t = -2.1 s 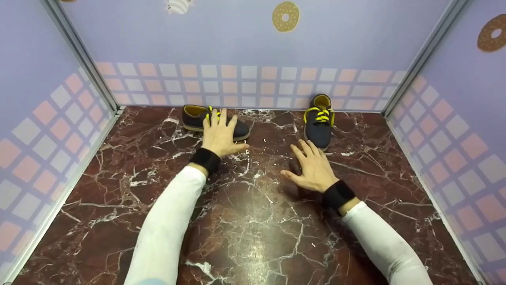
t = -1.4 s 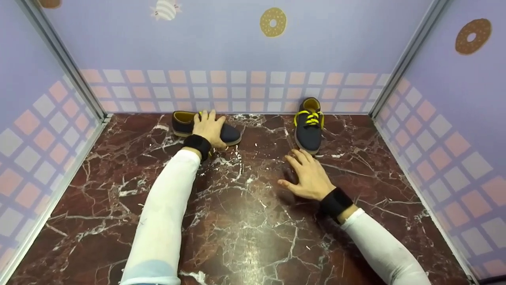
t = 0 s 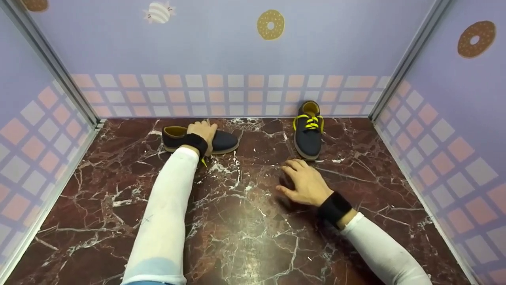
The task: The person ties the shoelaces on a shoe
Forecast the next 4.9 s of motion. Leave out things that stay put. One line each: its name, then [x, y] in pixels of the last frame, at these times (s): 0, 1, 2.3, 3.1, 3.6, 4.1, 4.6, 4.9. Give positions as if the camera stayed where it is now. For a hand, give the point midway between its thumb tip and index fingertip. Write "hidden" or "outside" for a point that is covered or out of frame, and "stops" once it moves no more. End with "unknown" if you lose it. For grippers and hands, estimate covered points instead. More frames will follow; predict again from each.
navy sneaker with yellow laces: [200, 140] [222, 165] [255, 208] [255, 207] [255, 207] [255, 207] [262, 213] [263, 213]
left hand: [208, 136] [225, 151] [257, 176] [243, 199] [245, 188] [252, 169] [260, 167] [263, 168]
right hand: [277, 174] [273, 175] [272, 186] [265, 201] [268, 190] [272, 170] stops

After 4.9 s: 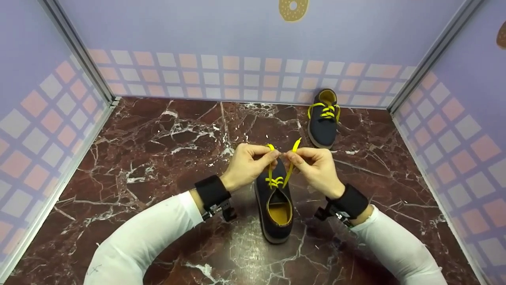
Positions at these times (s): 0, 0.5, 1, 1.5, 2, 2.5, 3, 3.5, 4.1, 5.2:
navy sneaker with yellow laces: [274, 199] [273, 199] [273, 199] [272, 197] [273, 197] [273, 197] [273, 197] [273, 197] [274, 196] [272, 186]
left hand: [276, 155] [283, 160] [291, 166] [279, 155] [280, 148] [282, 148] [282, 150] [276, 144] [269, 131] [257, 156]
right hand: [285, 154] [284, 151] [276, 147] [286, 148] [282, 159] [278, 163] [272, 159] [277, 147] [293, 133] [289, 170]

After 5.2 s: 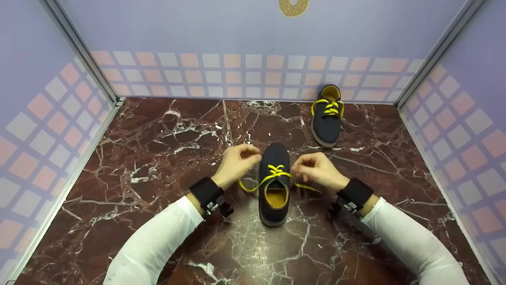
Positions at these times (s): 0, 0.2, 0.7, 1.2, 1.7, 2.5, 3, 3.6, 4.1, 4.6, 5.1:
left hand: [259, 154] [266, 170] [265, 176] [261, 178] [270, 176] [273, 167] stops
right hand: [291, 169] [287, 174] [286, 176] [289, 175] [288, 178] [286, 180] [287, 180] [290, 175] [298, 160] [298, 138] [282, 124]

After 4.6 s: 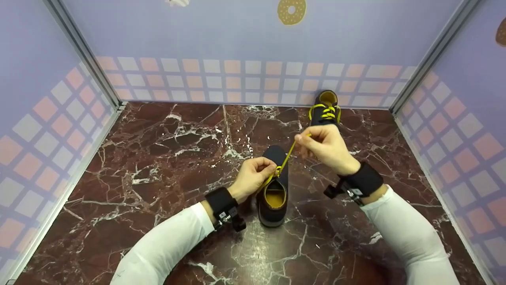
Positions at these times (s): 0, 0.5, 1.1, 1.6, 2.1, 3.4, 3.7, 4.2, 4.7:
left hand: [274, 165] [274, 167] [278, 169] [277, 170] [272, 167] [265, 158] [264, 164] [261, 160] [264, 163]
right hand: [295, 140] [280, 126] [255, 141] [248, 152] [270, 153] [274, 167] stops

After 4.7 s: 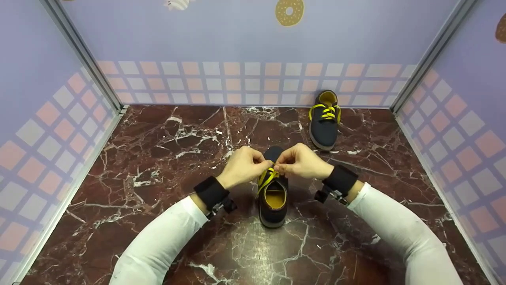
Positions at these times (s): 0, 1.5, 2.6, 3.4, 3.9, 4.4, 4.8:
left hand: [264, 164] [284, 175] [274, 168] stops
right hand: [273, 167] [275, 165] [277, 166] [272, 165] [278, 168] [276, 178] [279, 177]

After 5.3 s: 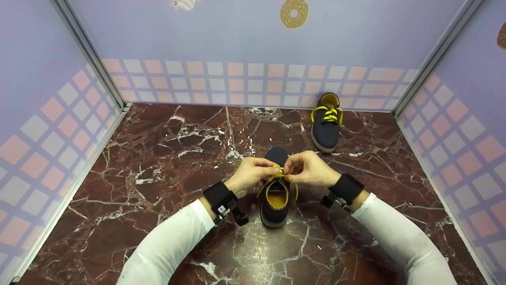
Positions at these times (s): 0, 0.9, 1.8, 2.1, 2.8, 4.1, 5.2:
right hand: [283, 174] [278, 168] [272, 169] [276, 170] [277, 173] [279, 168] [280, 164]

